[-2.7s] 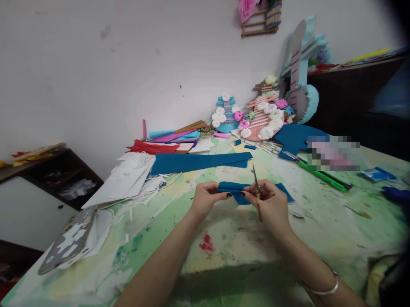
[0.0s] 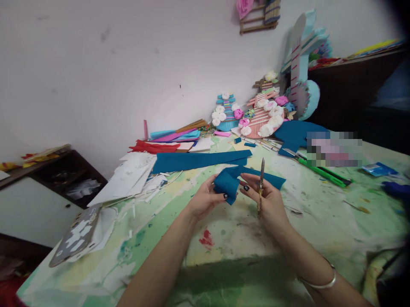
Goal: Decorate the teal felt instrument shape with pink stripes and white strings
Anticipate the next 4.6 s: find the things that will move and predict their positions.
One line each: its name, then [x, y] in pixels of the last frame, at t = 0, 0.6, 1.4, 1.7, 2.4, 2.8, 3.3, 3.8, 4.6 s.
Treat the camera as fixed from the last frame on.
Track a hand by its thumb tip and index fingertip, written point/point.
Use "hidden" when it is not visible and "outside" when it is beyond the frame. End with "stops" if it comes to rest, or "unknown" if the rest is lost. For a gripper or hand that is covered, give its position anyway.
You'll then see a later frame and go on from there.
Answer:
gold-handled scissors: [261, 188] [237, 197] stops
long teal felt strip: [246, 175] [241, 174] [238, 177] [238, 178] [238, 177] [239, 177] stops
left hand: [231, 195]/[226, 175] [213, 176]/[207, 174] [212, 175]/[209, 176] [216, 177]/[212, 178] [214, 174]/[212, 179] [214, 175]/[215, 180] [216, 177]/[216, 180] [216, 177]/[217, 180] [219, 180]/[219, 183]
right hand: [244, 187]/[244, 176] [234, 208]/[233, 196] [235, 204]/[230, 191] [235, 203]/[231, 190] [237, 202]/[232, 189] [238, 203]/[232, 191] [236, 203]/[231, 191] [236, 203]/[232, 197] [237, 203]/[233, 194]

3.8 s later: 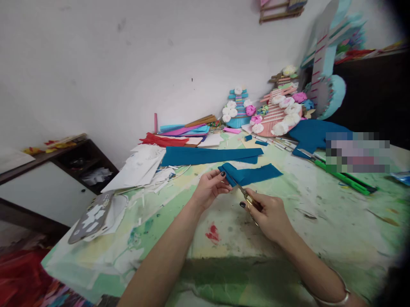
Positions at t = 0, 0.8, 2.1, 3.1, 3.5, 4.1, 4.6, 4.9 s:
gold-handled scissors: [246, 194] [246, 194] [247, 196] [260, 189] [275, 159] [250, 162] [258, 127] [247, 157]
long teal felt strip: [252, 175] [253, 175] [257, 174] [257, 173] [252, 175] [247, 175] [241, 154] [237, 150]
small folded teal felt piece: hidden hidden [237, 187] [232, 182] [225, 175] [223, 177] [225, 173] [224, 171]
left hand: [227, 174]/[227, 177] [230, 177]/[229, 180] [236, 182]/[237, 182] [231, 178]/[233, 178] [223, 171]/[227, 170] [221, 173]/[224, 170] [223, 171]/[224, 166] [222, 171]/[220, 165]
right hand: [246, 202]/[241, 195] [247, 202]/[242, 192] [247, 201]/[246, 203] [253, 191]/[253, 186] [273, 167]/[271, 160] [256, 165]/[249, 163] [256, 133]/[259, 126] [244, 163]/[245, 156]

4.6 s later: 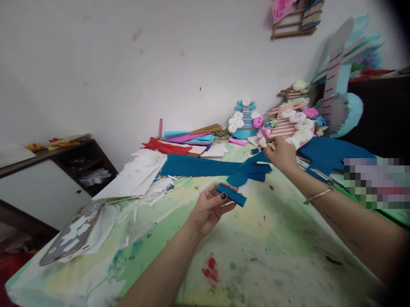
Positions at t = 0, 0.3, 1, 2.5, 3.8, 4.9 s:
gold-handled scissors: [268, 142] [256, 176] [246, 200] [251, 203] stops
right hand: [265, 148]/[269, 141] [253, 182]/[253, 174] [248, 208]/[243, 192] [251, 209]/[246, 194] [251, 211]/[247, 196] [249, 212]/[247, 197]

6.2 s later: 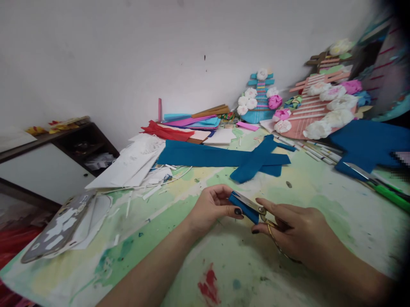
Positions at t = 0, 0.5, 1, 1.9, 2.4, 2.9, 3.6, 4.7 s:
gold-handled scissors: [261, 212] [261, 213] [269, 202] [261, 212] [261, 211] [272, 200] [266, 208] [267, 208]
small folded teal felt piece: [244, 207] [244, 207] [240, 201] [243, 204] [243, 204] [237, 197] [232, 194] [233, 194]
left hand: [244, 213]/[237, 199] [244, 212]/[237, 200] [239, 204]/[236, 193] [243, 209]/[236, 197] [243, 209]/[235, 198] [235, 198]/[231, 189] [230, 194]/[228, 187] [232, 197]/[227, 187]
right hand: [260, 224]/[256, 200] [259, 222]/[256, 201] [264, 216]/[264, 195] [258, 226]/[256, 202] [259, 222]/[257, 201] [265, 212]/[265, 192] [263, 223]/[260, 200] [263, 222]/[261, 198]

